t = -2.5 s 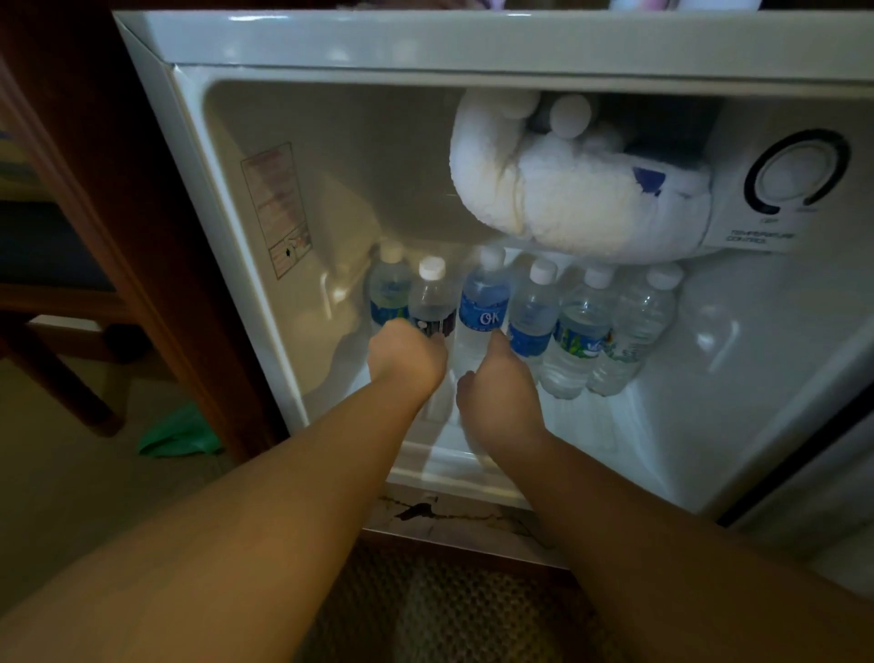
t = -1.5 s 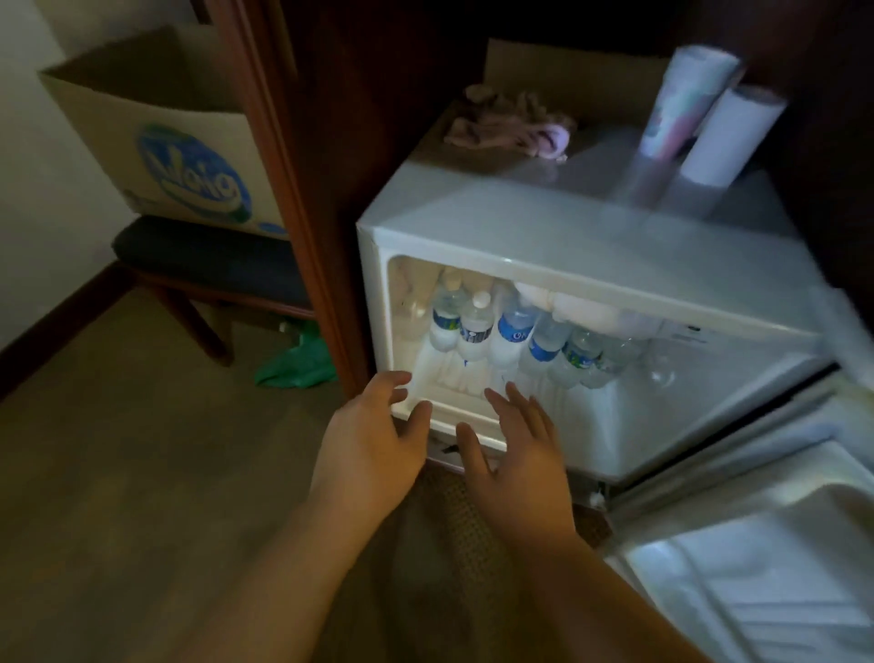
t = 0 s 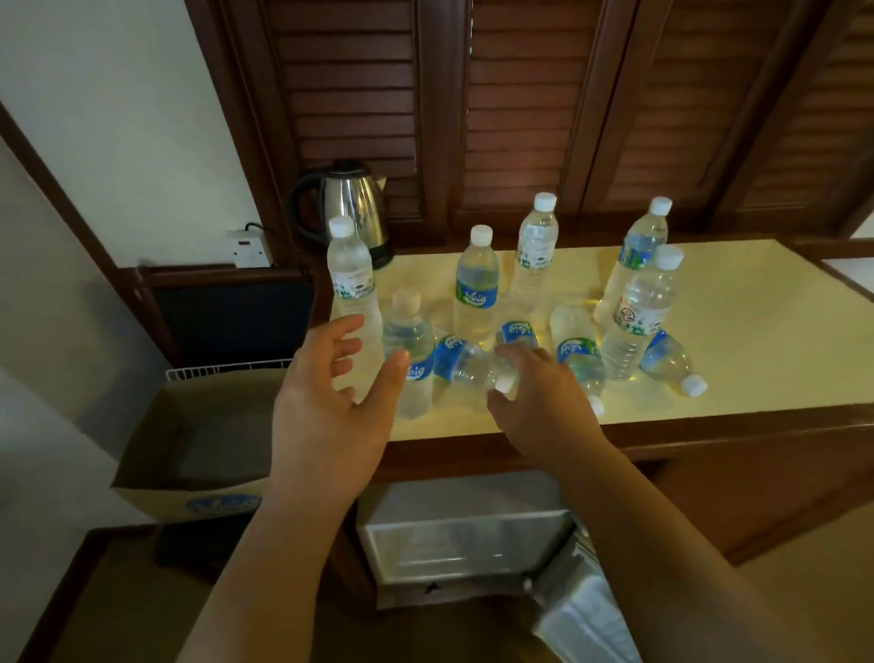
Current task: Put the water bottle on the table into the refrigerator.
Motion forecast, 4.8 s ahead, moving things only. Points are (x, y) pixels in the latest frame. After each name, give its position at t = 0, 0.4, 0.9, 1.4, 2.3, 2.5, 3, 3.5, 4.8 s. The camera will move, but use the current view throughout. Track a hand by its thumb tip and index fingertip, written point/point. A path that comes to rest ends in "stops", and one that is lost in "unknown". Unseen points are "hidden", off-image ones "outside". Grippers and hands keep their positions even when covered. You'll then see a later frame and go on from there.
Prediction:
water bottle with blue label: (410, 358) (410, 358) (406, 387) (444, 606) (444, 628) (451, 620) (457, 594) (460, 578) (495, 525)
water bottle with blue-green label: (462, 362) (462, 362) (466, 385) (531, 579) (499, 577) (503, 554) (504, 521) (504, 514) (512, 513)
left hand: (402, 355)/(360, 312) (427, 318)/(412, 284) (413, 336)/(398, 315) (445, 573)/(426, 535) (451, 614)/(445, 609) (456, 604)/(451, 601) (461, 579)/(457, 571) (466, 566)/(462, 556) (496, 504)/(492, 497)
right hand: (492, 393)/(498, 347) (499, 385)/(481, 332) (492, 414)/(503, 382) (568, 575)/(574, 542) (502, 560)/(509, 550) (510, 539)/(516, 530) (514, 516)/(519, 501) (514, 506)/(523, 493) (507, 591)/(518, 562)

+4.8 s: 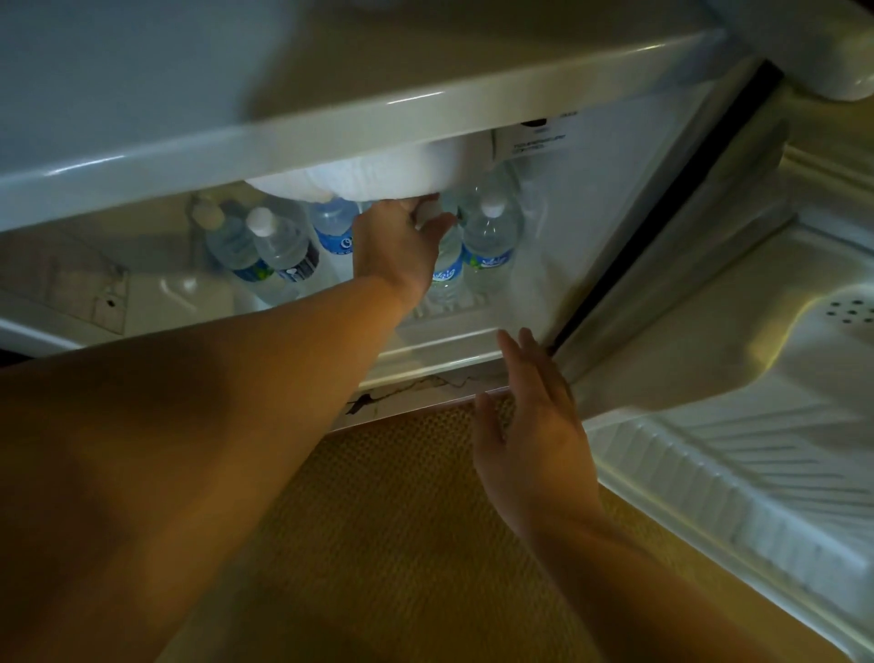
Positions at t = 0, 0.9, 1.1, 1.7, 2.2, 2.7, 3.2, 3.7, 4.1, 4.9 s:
left hand: (446, 216)/(438, 205) (462, 241)/(435, 196) (447, 268)/(393, 205) unknown
right hand: (479, 392)/(505, 324) (467, 371)/(493, 299) (465, 382)/(489, 299) unknown

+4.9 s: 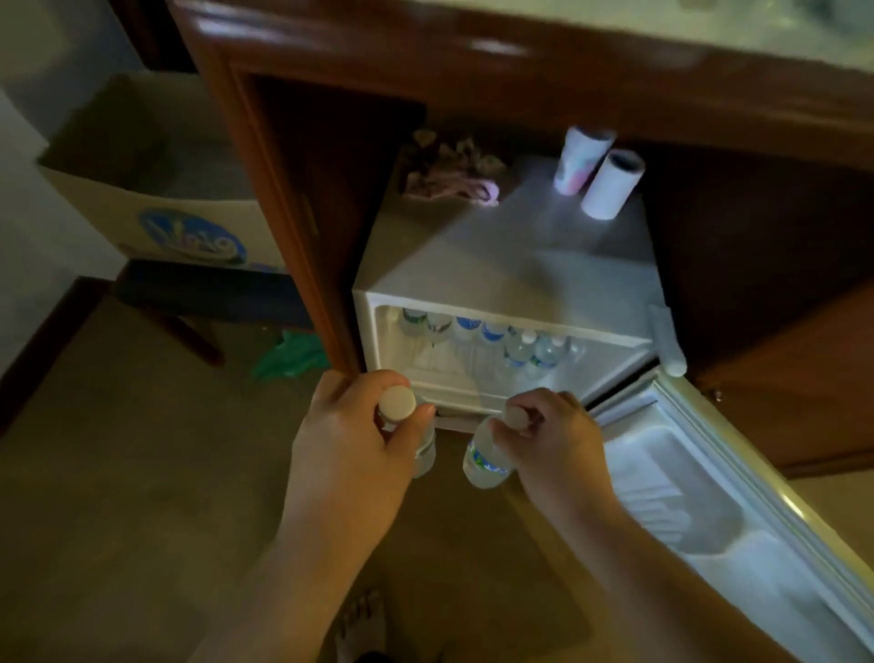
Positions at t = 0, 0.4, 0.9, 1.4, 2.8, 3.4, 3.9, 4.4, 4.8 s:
water bottle with white label: (414, 437) (406, 408) (410, 420) (418, 394) (471, 344) stops
water bottle with blue-green label: (490, 454) (482, 393) (487, 359) (486, 348) (493, 348) stops
left hand: (432, 415)/(413, 392) (422, 410)/(410, 393) (423, 419)/(414, 406) (428, 393)/(421, 381) (478, 331)/(476, 318) (454, 385)/(440, 339) (580, 294)/(510, 91) unknown
right hand: (494, 425)/(505, 411) (480, 376)/(490, 369) (486, 340)/(498, 332) (485, 329)/(501, 319) (486, 409)/(511, 387) (485, 417)/(514, 384) (699, 374)/(845, 215) unknown

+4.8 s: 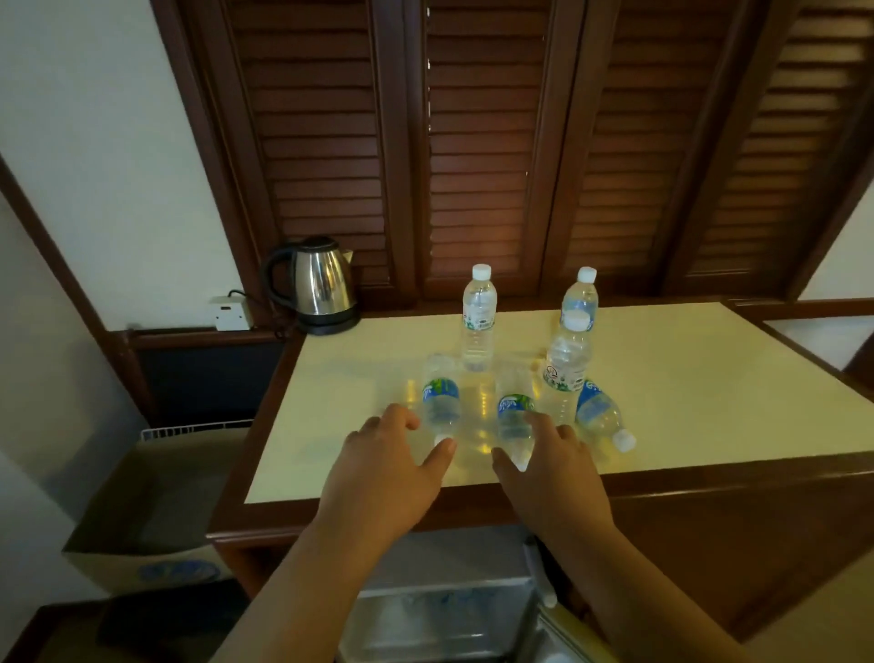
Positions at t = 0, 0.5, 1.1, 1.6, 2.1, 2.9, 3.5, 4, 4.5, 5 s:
water bottle with blue-green label: (441, 399) (441, 399) (434, 415) outside outside outside outside outside (379, 641) (358, 594)
water bottle with blue-green label: (515, 409) (515, 409) (514, 425) outside outside (379, 628) (385, 596) stops
left hand: (454, 438)/(419, 416) (454, 416)/(428, 427) (410, 423)/(396, 409) (383, 618)/(379, 584) outside outside outside outside (374, 627)/(369, 619) outside
right hand: (493, 449)/(524, 415) (506, 445)/(522, 418) (537, 434)/(543, 402) (508, 606)/(507, 578) outside (377, 619)/(383, 614) (379, 586)/(389, 577) (386, 614)/(389, 579) outside/(424, 659) outside/(446, 642)

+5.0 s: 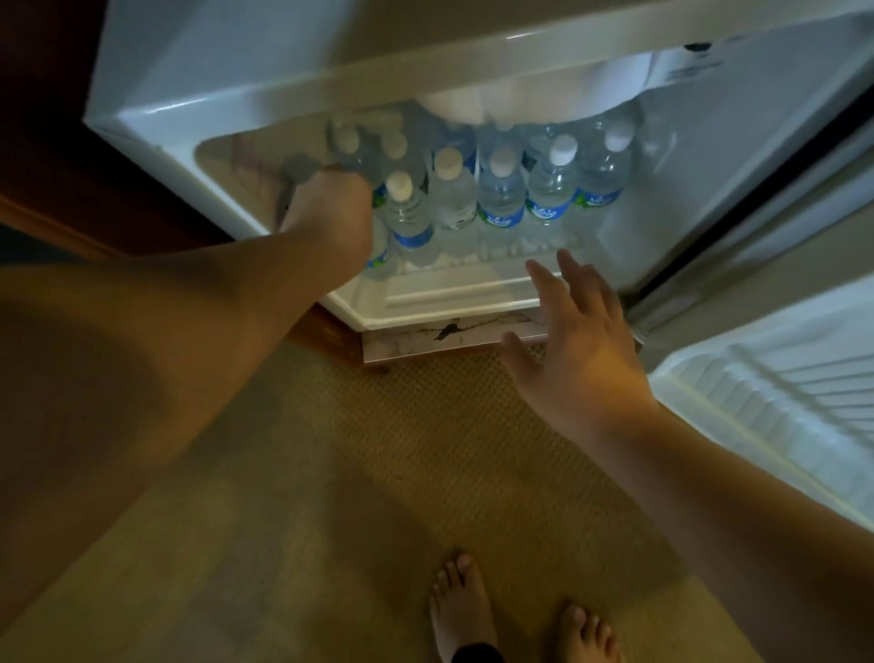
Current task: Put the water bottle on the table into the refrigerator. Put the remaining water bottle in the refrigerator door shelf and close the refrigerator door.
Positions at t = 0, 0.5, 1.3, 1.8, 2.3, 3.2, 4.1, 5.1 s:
water bottle with blue-green label: (371, 246) (370, 239) (366, 222) stops
right hand: (507, 331)/(540, 256) (509, 322)/(540, 244) (529, 322)/(562, 220) unknown

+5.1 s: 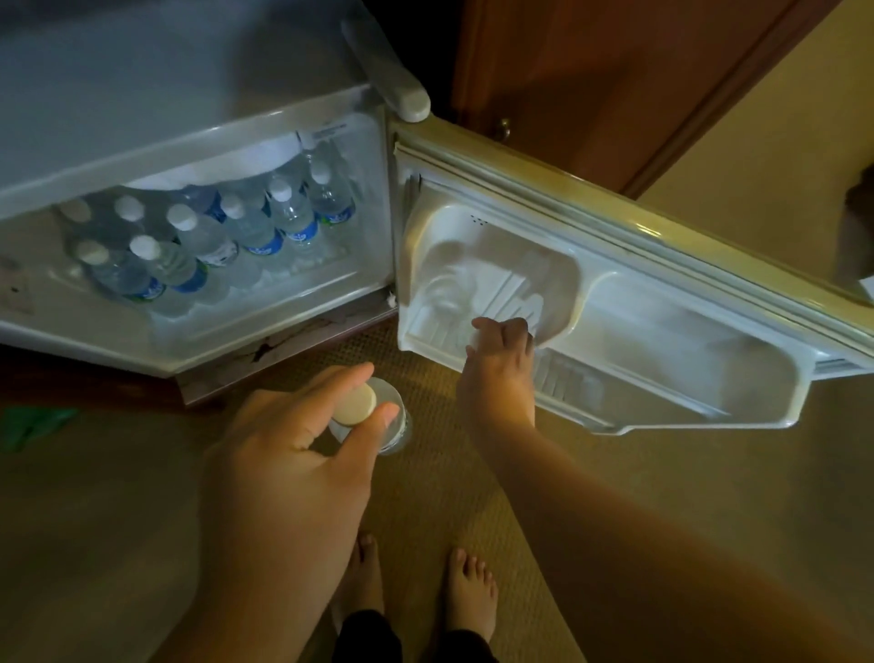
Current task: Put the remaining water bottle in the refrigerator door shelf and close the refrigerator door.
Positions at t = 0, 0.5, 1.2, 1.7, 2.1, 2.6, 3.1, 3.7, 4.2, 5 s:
water bottle with white label: (374, 416) (413, 416) (495, 452) (519, 438) (508, 417) (505, 328) (508, 323) (523, 344) (557, 366) (730, 423)
water bottle with white and red label: (489, 342) (496, 354) (596, 386) (605, 381) (600, 378) (608, 382) (605, 390) stops
left hand: (398, 422)/(378, 367) (442, 419)/(424, 367) (521, 464)/(504, 410) (538, 443)/(515, 395) (525, 401)/(507, 353) (528, 309)/(510, 275) (521, 308)/(512, 287) (548, 342)/(523, 322) (581, 366)/(543, 345) (608, 487)/(555, 379)
right hand: (478, 363)/(478, 327) (498, 370)/(516, 350) (599, 385)/(618, 380) (610, 369)/(639, 378) (616, 362)/(631, 373) (619, 359)/(637, 374) (599, 397)/(650, 393) (603, 436)/(655, 420) (602, 440)/(658, 416) (742, 498)/(807, 400)

